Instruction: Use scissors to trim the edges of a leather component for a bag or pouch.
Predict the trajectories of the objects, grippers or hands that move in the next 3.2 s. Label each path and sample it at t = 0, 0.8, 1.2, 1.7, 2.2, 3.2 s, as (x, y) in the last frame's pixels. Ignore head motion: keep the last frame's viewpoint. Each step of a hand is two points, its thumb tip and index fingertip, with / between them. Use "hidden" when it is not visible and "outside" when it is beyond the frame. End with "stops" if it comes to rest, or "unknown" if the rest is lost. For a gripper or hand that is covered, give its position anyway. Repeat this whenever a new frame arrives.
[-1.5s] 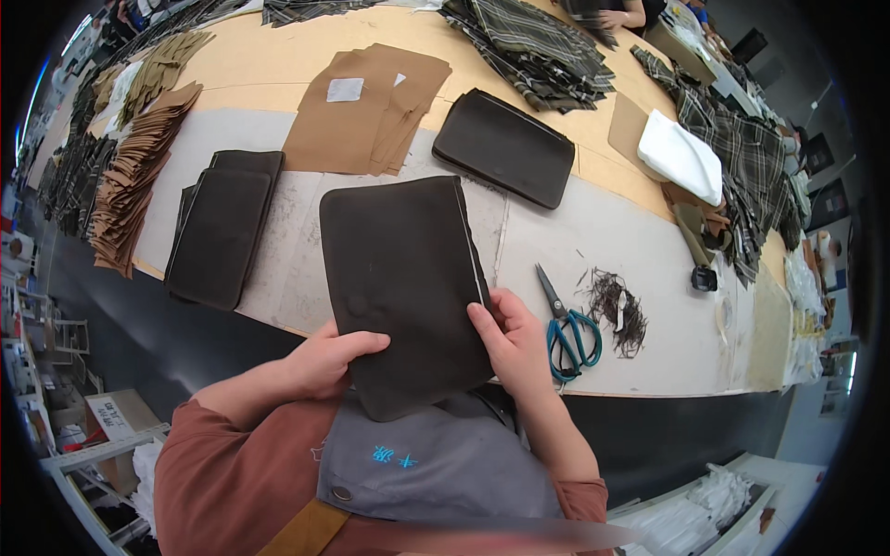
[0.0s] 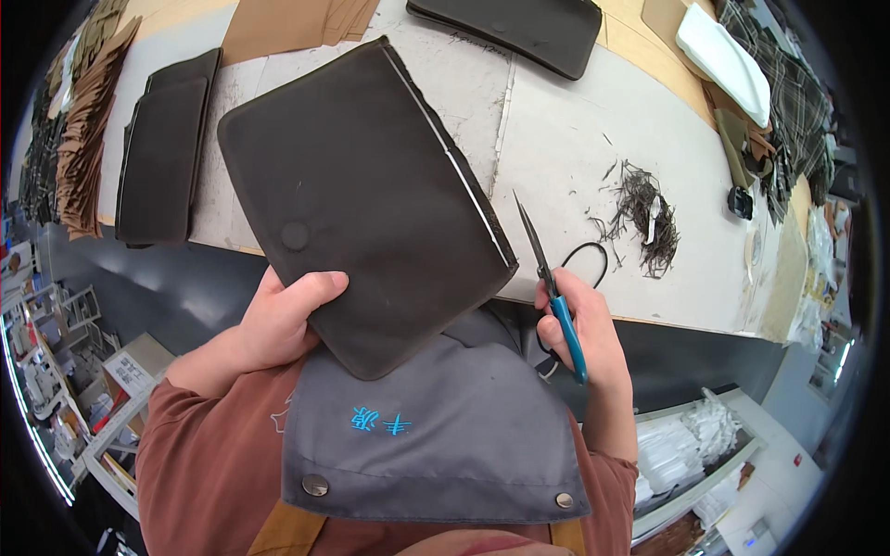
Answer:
dark brown leather panel: (367, 206) (379, 211) (381, 208) stops
scissors with teal handles: (555, 295) (543, 301) (543, 298) (539, 286) (540, 286) (538, 267)
left hand: (335, 278)/(361, 241) (350, 276)/(376, 243) (353, 275)/(378, 240) (359, 283)/(387, 252) (360, 283)/(387, 252) (369, 290)/(397, 263)
right hand: (525, 324)/(552, 309) (514, 334)/(558, 326) (515, 330)/(557, 324) (504, 323)/(552, 308) (504, 323)/(552, 314) (498, 299)/(551, 297)

